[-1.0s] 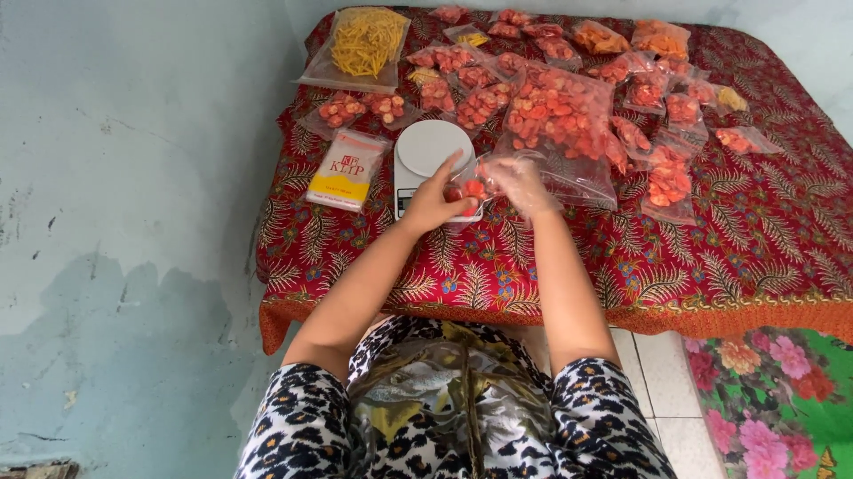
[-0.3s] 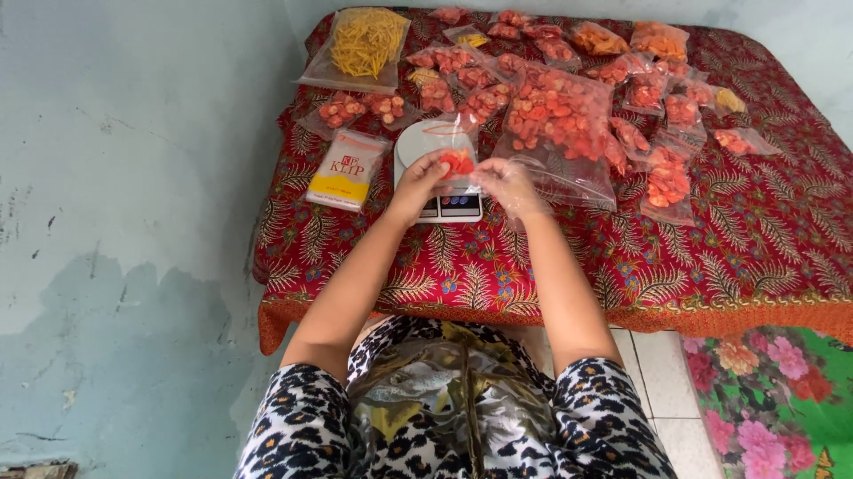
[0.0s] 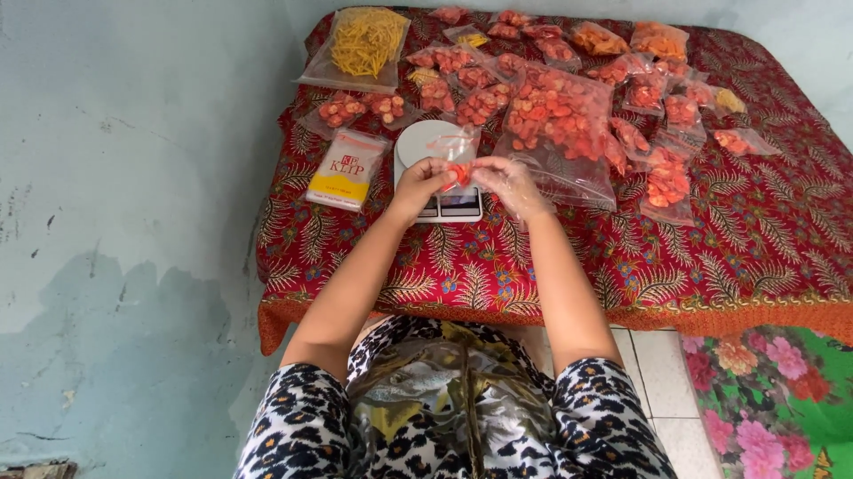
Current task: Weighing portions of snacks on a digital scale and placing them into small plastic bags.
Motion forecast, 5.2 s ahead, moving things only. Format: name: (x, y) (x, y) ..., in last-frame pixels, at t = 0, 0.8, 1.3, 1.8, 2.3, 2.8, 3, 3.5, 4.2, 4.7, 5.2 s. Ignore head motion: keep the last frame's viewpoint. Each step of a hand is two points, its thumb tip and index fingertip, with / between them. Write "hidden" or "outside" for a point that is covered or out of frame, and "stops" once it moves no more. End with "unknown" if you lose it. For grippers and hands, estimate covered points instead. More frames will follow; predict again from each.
small clear zip bag with red snacks: (454, 161) (448, 174) (433, 151) (435, 162) (444, 175) (445, 178) (445, 177) (444, 178) (452, 180) (452, 182) (451, 188)
handful of red snack chips: hidden hidden hidden hidden hidden hidden hidden hidden hidden (520, 170) (474, 153)
left hand: (456, 175)/(453, 163) (453, 184)/(453, 164) (438, 164)/(434, 139) (441, 164)/(426, 139) (431, 164)/(434, 146) (430, 168)/(436, 149) (430, 167)/(436, 149) (431, 167)/(437, 149) (435, 159)/(447, 144) (440, 167)/(454, 150) (439, 172)/(451, 159)
right hand: (473, 171)/(473, 164) (472, 171)/(471, 168) (513, 178)/(515, 187) (522, 176)/(537, 161) (516, 159)/(530, 141) (514, 160)/(522, 158) (519, 155)/(525, 143) (517, 161)/(519, 160) (519, 167)/(523, 166) (507, 168)/(513, 170) (464, 152)/(466, 150)

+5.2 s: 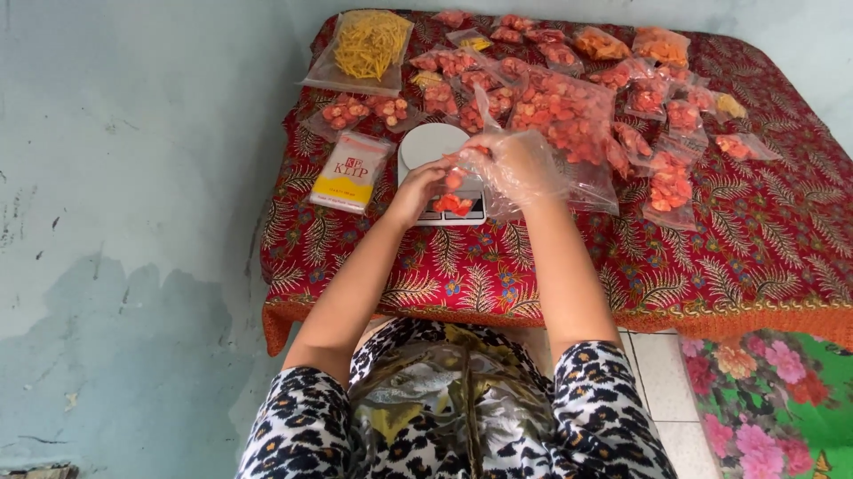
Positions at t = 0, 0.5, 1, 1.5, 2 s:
small clear zip bag with red snacks: (454, 188) (455, 186) (456, 187) (454, 183) (418, 157)
handful of red snack chips: (478, 152) (480, 139) (472, 157) (452, 188) hidden
left hand: (442, 171)/(454, 159) (445, 170)/(456, 156) (445, 171)/(458, 157) (440, 162)/(451, 147) (416, 154)/(390, 137)
right hand: (469, 150)/(470, 149) (483, 144)/(474, 132) (479, 155)/(479, 151) (480, 138)/(487, 141) (521, 209)/(538, 187)

